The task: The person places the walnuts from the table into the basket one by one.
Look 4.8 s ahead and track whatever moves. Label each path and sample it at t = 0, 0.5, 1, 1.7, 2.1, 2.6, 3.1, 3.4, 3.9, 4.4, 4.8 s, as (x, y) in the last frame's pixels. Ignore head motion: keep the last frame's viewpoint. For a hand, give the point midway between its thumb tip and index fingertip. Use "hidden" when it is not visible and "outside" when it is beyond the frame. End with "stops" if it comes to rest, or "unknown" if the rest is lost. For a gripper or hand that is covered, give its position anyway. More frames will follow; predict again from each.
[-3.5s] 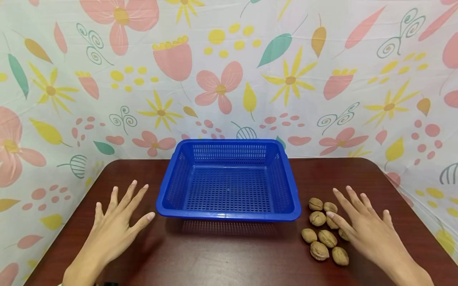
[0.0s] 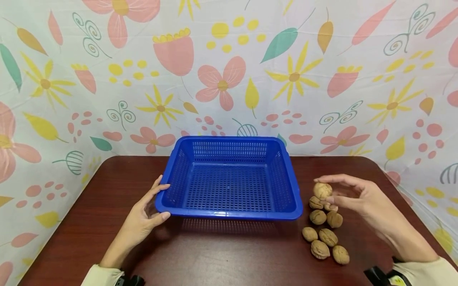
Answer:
walnut: (323, 191) (269, 171) (223, 163) (198, 189) (195, 199) stops
right hand: (330, 188) (275, 170) (230, 161) (204, 189) (200, 199) (196, 200) (198, 195) (210, 175) (276, 162) (337, 189) (347, 198)

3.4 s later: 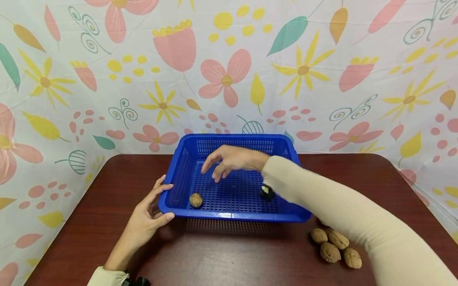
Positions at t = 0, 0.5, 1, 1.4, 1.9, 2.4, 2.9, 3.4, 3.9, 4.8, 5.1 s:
small pale walnut: (342, 207) (342, 207) (342, 207) (342, 207) (342, 207) (341, 206) (342, 204) (339, 188) (312, 167) (224, 161) (215, 165)
right hand: (214, 174) (284, 161) (349, 190) (360, 199) (350, 203) (348, 205) (350, 201) (347, 184) (317, 164) (230, 159) (221, 163)

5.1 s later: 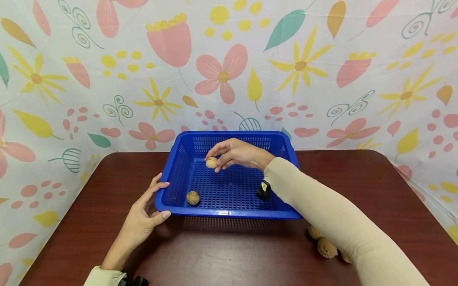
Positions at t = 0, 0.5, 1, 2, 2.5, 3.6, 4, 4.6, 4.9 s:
small pale walnut: (212, 162) (204, 175) (198, 179) (194, 180) stops
right hand: (218, 160) (210, 174) (204, 178) (219, 153) (292, 158) (350, 209) (347, 211) (349, 212) (350, 208)

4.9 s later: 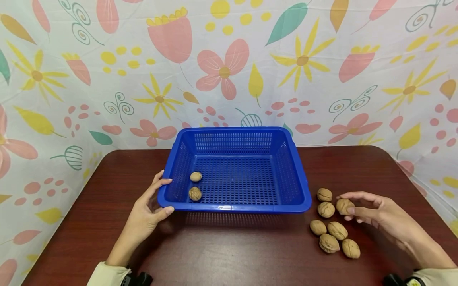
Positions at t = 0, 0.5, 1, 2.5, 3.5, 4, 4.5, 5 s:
walnut: (345, 207) (343, 187) (315, 155) (214, 147) (196, 161) stops
right hand: (352, 203) (350, 184) (322, 151) (220, 144) (208, 154) (249, 133) (327, 158) (341, 183)

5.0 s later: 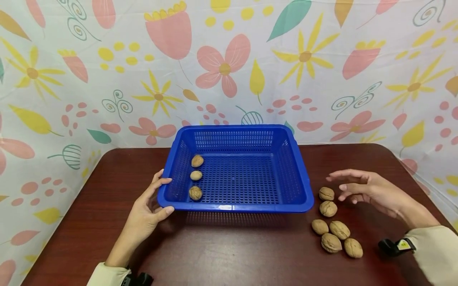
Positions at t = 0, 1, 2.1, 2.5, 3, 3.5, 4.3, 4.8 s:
walnut: (326, 194) (325, 193) (327, 157) (289, 147) (234, 149) (217, 169) (212, 191) (207, 198)
right hand: (343, 181) (331, 192) (336, 154) (296, 145) (240, 147) (222, 168) (218, 190) (220, 189)

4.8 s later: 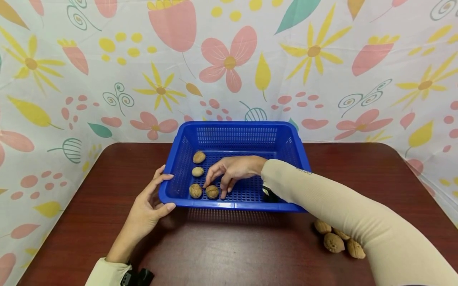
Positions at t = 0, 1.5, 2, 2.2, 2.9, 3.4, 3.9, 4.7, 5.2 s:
walnut: (332, 209) (332, 209) (332, 209) (332, 209) (331, 208) (340, 191) (327, 163) (246, 137) (218, 149)
right hand: (222, 186) (349, 184) (345, 200) (342, 201) (340, 204) (349, 188) (336, 160) (253, 134) (225, 148)

